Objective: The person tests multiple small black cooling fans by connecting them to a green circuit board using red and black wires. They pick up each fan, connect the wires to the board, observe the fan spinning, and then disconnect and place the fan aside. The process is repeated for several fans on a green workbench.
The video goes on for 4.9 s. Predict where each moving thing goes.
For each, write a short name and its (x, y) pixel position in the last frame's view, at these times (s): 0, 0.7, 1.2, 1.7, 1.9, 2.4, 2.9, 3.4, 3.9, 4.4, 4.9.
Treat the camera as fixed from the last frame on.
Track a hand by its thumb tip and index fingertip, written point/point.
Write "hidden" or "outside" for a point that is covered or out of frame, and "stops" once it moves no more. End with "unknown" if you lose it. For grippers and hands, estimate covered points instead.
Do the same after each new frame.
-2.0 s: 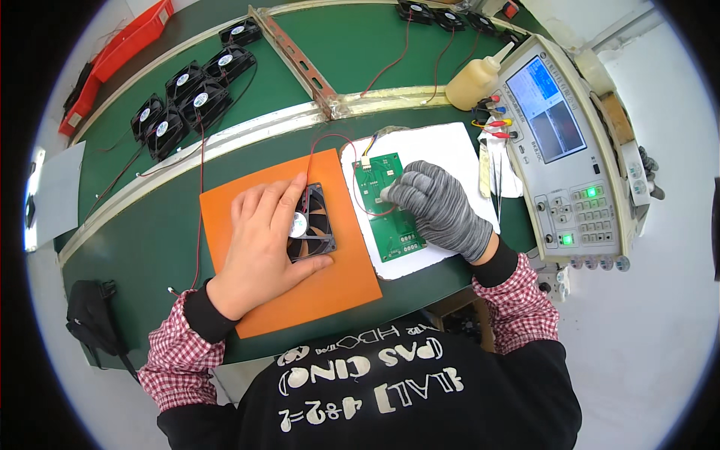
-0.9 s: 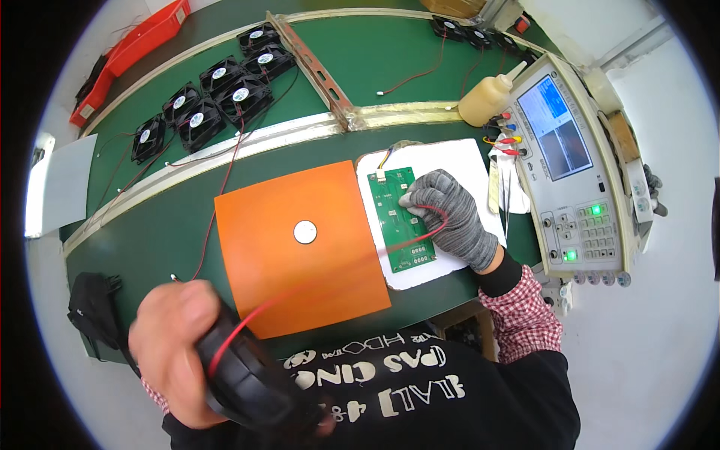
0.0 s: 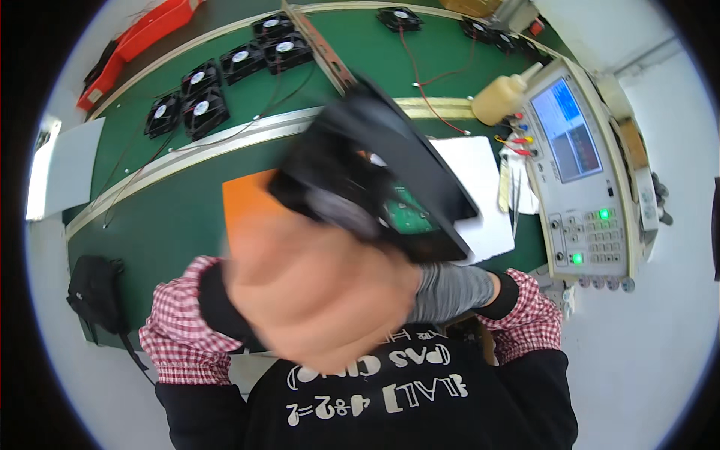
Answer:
small black cooling fan: (371, 174) (220, 103) (303, 219) (321, 230) (321, 359) (266, 356) (461, 34) stops
small black cooling fan: (205, 112) (205, 112) (205, 112) (205, 112) (205, 112) (205, 112) (261, 91) (234, 94) (208, 151) (318, 224) (334, 238)
left hand: (342, 235)/(337, 247) (218, 116)/(204, 140) (288, 214)/(276, 193) (325, 262)/(321, 190) (300, 348)/(271, 319) (284, 367)/(234, 265) (274, 101)/(258, 59) (227, 126)/(221, 87) (214, 183)/(228, 163) (301, 224)/(299, 171) (308, 284)/(291, 231)
right hand: (383, 341)/(359, 309) (442, 217)/(427, 227) (428, 197)/(424, 190) (410, 206)/(410, 194) (412, 207)/(411, 195) (410, 207)/(412, 196) (425, 184)/(430, 173) (428, 194)/(436, 173) (441, 197)/(431, 186) (417, 201)/(413, 190) (412, 204)/(403, 200)

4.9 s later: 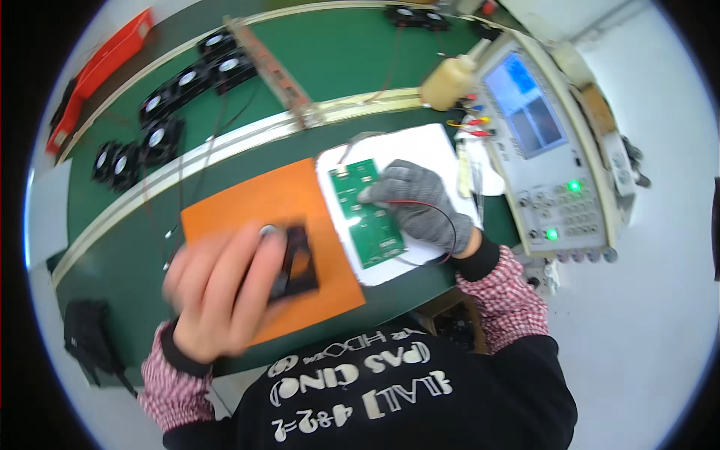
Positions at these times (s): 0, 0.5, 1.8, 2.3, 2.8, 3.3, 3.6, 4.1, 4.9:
small black cooling fan: (281, 261) (246, 372) (382, 14) (382, 14) (382, 14) (382, 14) hidden hidden hidden
small black cooling fan: (189, 81) (189, 81) (68, 130) (267, 246) (301, 366) (254, 376) (334, 46) (373, 11) hidden
small black cooling fan: (161, 139) (161, 139) (161, 139) (161, 139) (161, 139) (161, 139) (208, 143) (297, 154) (278, 255)
left hand: (274, 306)/(242, 257) (217, 373)/(221, 327) (69, 135)/(70, 112) (283, 269)/(261, 204) (293, 353)/(266, 351) (278, 395)/(207, 339) (302, 105)/(255, 30) (281, 185)/(306, 136) (231, 235)/(246, 204)
right hand: (371, 204)/(360, 201) (373, 204)/(368, 196) (387, 339)/(374, 330) (379, 202)/(370, 193) (379, 202)/(372, 193) (374, 204)/(370, 195) (383, 195)/(379, 189) (388, 191)/(399, 140) (373, 203)/(370, 192)

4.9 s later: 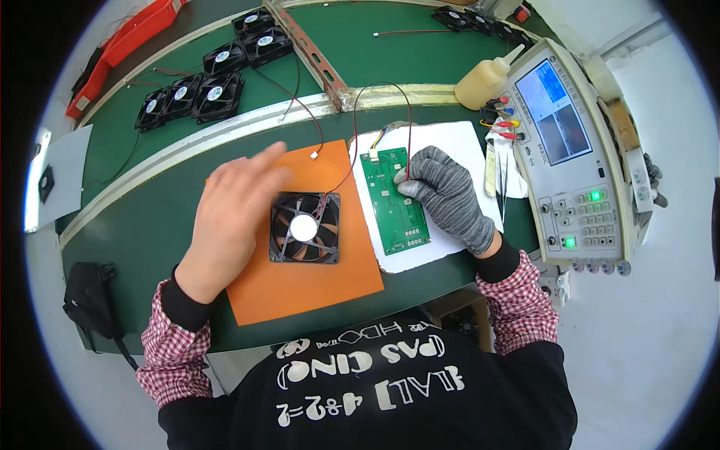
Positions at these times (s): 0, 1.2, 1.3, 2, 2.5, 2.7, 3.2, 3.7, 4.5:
small black cooling fan: (305, 227) (374, 25) (413, 20) stops
small black cooling fan: (217, 97) hidden hidden (230, 172) (308, 220) (309, 219) (276, 374) (294, 306) (471, 33)
left hand: (259, 203)/(280, 173) (330, 116)/(312, 28) (305, 105)/(293, 37) (233, 197)/(240, 147) (324, 273)/(310, 179) (322, 272)/(310, 180) (254, 408)/(288, 328) (301, 299)/(224, 265) (367, 162)/(368, 152)
right hand: (404, 191)/(402, 180) (415, 181)/(417, 172) (418, 176)/(421, 165) (424, 196)/(412, 177) (403, 188)/(405, 176) (401, 189)/(405, 176) (398, 199)/(403, 186) (398, 195)/(398, 183) (399, 177)/(401, 154)

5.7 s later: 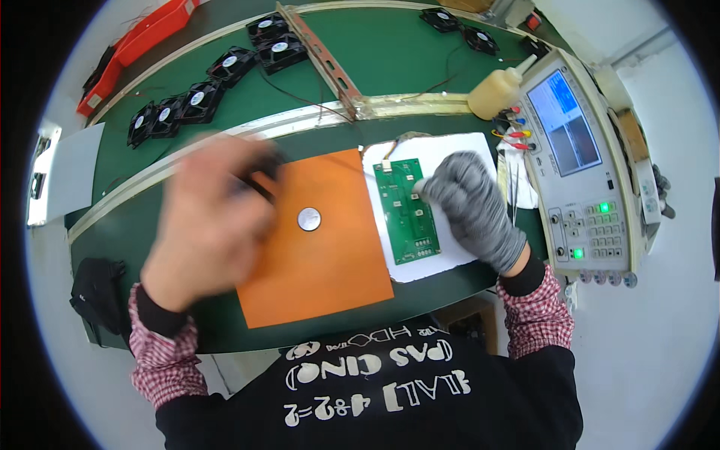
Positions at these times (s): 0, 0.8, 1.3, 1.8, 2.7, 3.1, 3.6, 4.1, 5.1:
small black cooling fan: (253, 178) (330, 230) (233, 398) (435, 82) (428, 22) stops
small black cooling fan: (200, 101) (200, 101) (200, 101) (200, 101) (228, 148) (322, 222) (332, 384) (335, 332) (425, 18)
left hand: (246, 225)/(239, 221) (342, 280)/(338, 188) (252, 405)/(314, 366) (386, 152)/(365, 34) (224, 201)/(222, 195) (309, 250)/(302, 196) (322, 371)/(306, 318) (343, 321)/(306, 270) (188, 179)/(186, 165)
right hand: (432, 205)/(413, 187) (416, 203)/(418, 191) (411, 205)/(413, 194) (419, 202)/(424, 192) (437, 192)/(431, 182) (412, 202)/(415, 190) (411, 206)/(416, 194) (413, 206)/(417, 194) (434, 178)/(426, 166)

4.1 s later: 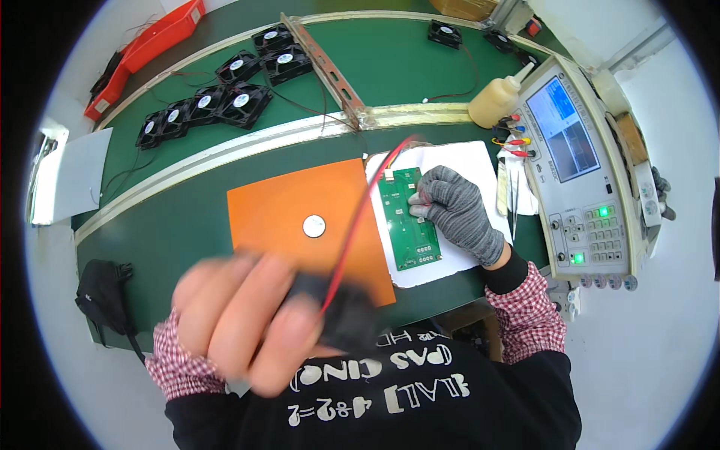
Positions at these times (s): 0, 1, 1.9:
small black cooling fan: (332, 313) (423, 32) (423, 32)
small black cooling fan: (243, 105) (199, 137) (333, 243)
left hand: (342, 309)/(309, 253) (203, 179)/(202, 166) (343, 265)/(344, 197)
right hand: (417, 212)/(421, 200) (438, 185)/(429, 174) (414, 212)/(420, 200)

